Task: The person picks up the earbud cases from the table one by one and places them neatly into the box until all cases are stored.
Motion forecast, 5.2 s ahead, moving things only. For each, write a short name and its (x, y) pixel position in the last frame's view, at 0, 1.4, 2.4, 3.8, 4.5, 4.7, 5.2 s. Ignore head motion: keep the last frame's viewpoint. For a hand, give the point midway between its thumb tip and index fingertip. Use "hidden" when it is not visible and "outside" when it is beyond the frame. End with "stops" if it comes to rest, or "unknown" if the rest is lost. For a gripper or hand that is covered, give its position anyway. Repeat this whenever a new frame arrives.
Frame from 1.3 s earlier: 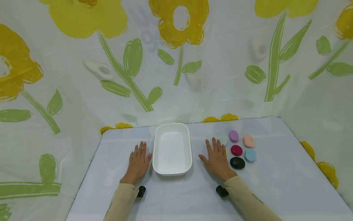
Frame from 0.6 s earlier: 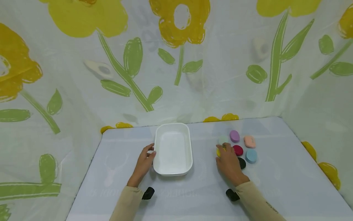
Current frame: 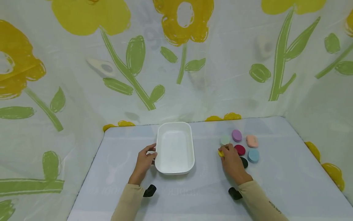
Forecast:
yellow round earbud case: (221, 153) (200, 138) (178, 132) (169, 139) stops
right hand: (220, 155) (196, 138) (175, 134) (176, 133) (208, 140) (217, 145) (235, 155)

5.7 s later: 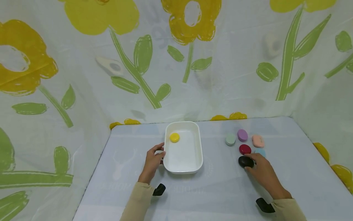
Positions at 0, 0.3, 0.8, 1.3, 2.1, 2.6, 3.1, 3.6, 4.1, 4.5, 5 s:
black oval earbud case: (246, 161) (246, 161) (242, 160) (227, 149) (197, 132) (187, 130) (185, 132) (186, 135) stops
right hand: (245, 163) (245, 164) (241, 163) (227, 151) (196, 133) (186, 132) (184, 133) (187, 131) (214, 135) (230, 139) (229, 139)

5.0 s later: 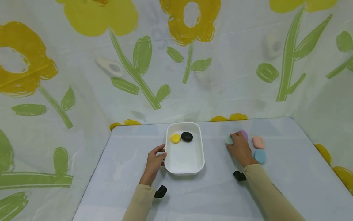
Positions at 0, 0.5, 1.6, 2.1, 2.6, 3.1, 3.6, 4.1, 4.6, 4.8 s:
pale mint green earbud case: (230, 140) (229, 140) (221, 136) (193, 137) (180, 145) (178, 149) stops
right hand: (229, 140) (228, 141) (220, 136) (192, 137) (177, 146) (176, 145) (197, 137) (231, 145) (242, 153) (242, 153)

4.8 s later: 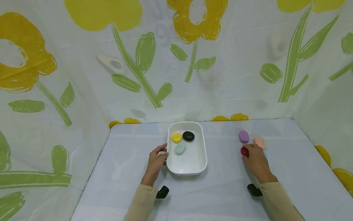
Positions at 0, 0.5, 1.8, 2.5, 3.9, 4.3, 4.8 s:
red round earbud case: (245, 151) (238, 149) (194, 141) (190, 145) (195, 150) stops
light blue earbud case: (261, 157) (261, 157) (261, 157) (261, 157) (261, 157) (259, 156) (250, 150)
right hand: (243, 153) (236, 150) (191, 143) (188, 147) (256, 151) (258, 155) (246, 150)

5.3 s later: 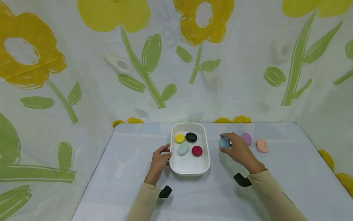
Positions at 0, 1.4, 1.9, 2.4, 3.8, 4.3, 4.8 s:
light blue earbud case: (224, 143) (183, 154) (181, 156) (180, 160) stops
right hand: (219, 143) (179, 159) (179, 161) (191, 152) (260, 145) (260, 144) (255, 144)

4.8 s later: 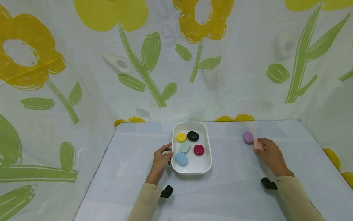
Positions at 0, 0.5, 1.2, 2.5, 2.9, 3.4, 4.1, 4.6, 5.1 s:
peach pink earbud case: (258, 145) (245, 143) (211, 147) (195, 160) (198, 162) stops
purple oval earbud case: (248, 138) (248, 138) (248, 138) (248, 138) (248, 138) (247, 137) (247, 137) (246, 138) (241, 140)
right hand: (257, 143) (244, 141) (209, 147) (193, 161) (194, 158) (236, 135) (244, 137) (244, 138) (238, 140)

